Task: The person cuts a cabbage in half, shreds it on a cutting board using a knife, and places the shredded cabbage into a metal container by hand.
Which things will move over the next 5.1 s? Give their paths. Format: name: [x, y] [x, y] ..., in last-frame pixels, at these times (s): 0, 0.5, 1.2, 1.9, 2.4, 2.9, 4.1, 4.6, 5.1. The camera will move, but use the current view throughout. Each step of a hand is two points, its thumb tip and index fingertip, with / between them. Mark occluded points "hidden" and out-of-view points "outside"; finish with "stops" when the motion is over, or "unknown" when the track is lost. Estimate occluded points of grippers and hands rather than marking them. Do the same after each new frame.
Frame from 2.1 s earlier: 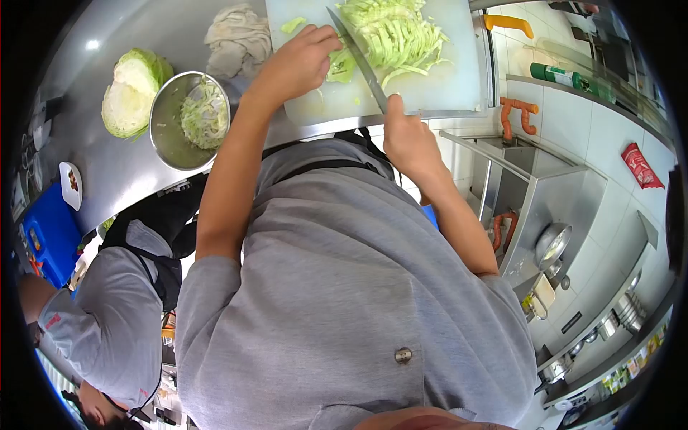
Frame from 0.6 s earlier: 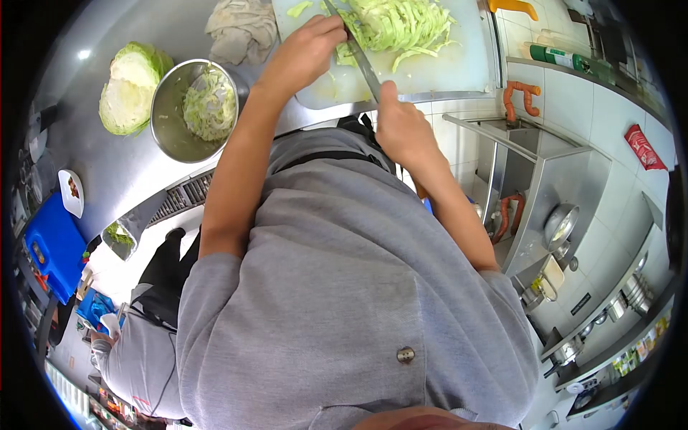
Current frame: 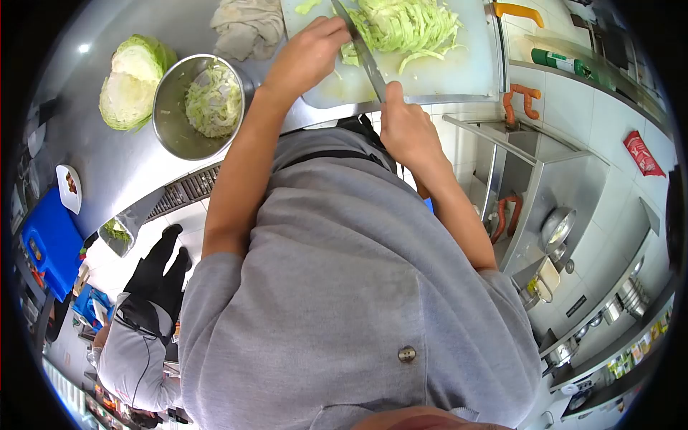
chef's knife with orange handle: [368, 61] [370, 70] [470, 12] outside stops
large bunch of shredded cabbage: [406, 26] [406, 26] [412, 15] [400, 17] [401, 25] [181, 96] [207, 103] stops
small bunch of shredded cabbage: hidden hidden hidden hidden outside outside [374, 9] [381, 11] [359, 13]
left hand: [337, 45]/[347, 41] [338, 51]/[349, 44] [373, 62]/[350, 17] [399, 58]/[374, 3] [397, 54]/[375, 5] [223, 106]/[158, 89] [212, 108]/[190, 78] [370, 45]/outside [356, 45]/outside
right hand: [393, 119]/[394, 104] [387, 122]/[394, 111] [488, 47]/[486, 28] [416, 42]/[422, 3] [403, 49]/[411, 13] [191, 100]/[171, 72] outside outside outside

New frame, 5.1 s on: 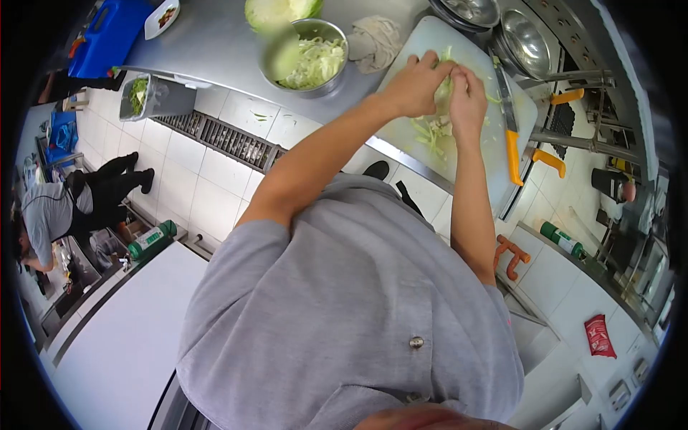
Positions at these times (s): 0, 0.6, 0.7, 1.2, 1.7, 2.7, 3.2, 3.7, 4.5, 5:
chef's knife with orange handle: [507, 112] [507, 112] [507, 112] [507, 112] [507, 112] [509, 112] [497, 152] [510, 155] [482, 161] [425, 157]
small bunch of shredded cabbage: [445, 88] [309, 53] [305, 52] [300, 54] hidden hidden hidden hidden hidden hidden
left hand: [427, 106]/[450, 69] [291, 65]/[293, 25] [283, 60]/[286, 31] [284, 47]/[284, 35] [299, 65]/[304, 32] [389, 92]/[392, 75] [456, 113]/[462, 78] [446, 97]/[440, 67] [423, 100]/[418, 75] [466, 139]/[471, 116]
right hand: [452, 69]/[454, 64] [323, 33]/[308, 23] [324, 32]/[311, 23] [323, 37]/[322, 30] [316, 65]/[308, 33] [491, 124]/[499, 108] [516, 193]/[520, 177] [515, 202]/[522, 188] [500, 197]/[505, 181] [432, 190]/[440, 177]

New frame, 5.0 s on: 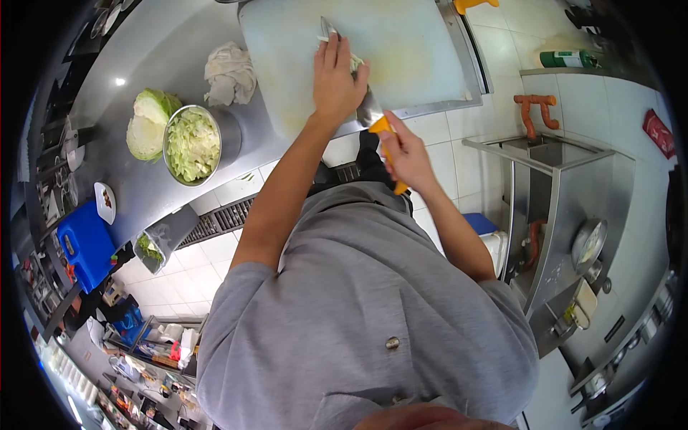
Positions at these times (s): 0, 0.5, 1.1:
chef's knife with orange handle: [364, 105] [244, 156] [247, 106]
cabbage scraps: [349, 62] [219, 103] [189, 146]
left hand: [368, 63]/[351, 41] [209, 94]/[196, 81] [166, 145]/[168, 136]
right hand: [383, 135]/[383, 115] [270, 180]/[270, 148] [292, 130]/[287, 103]

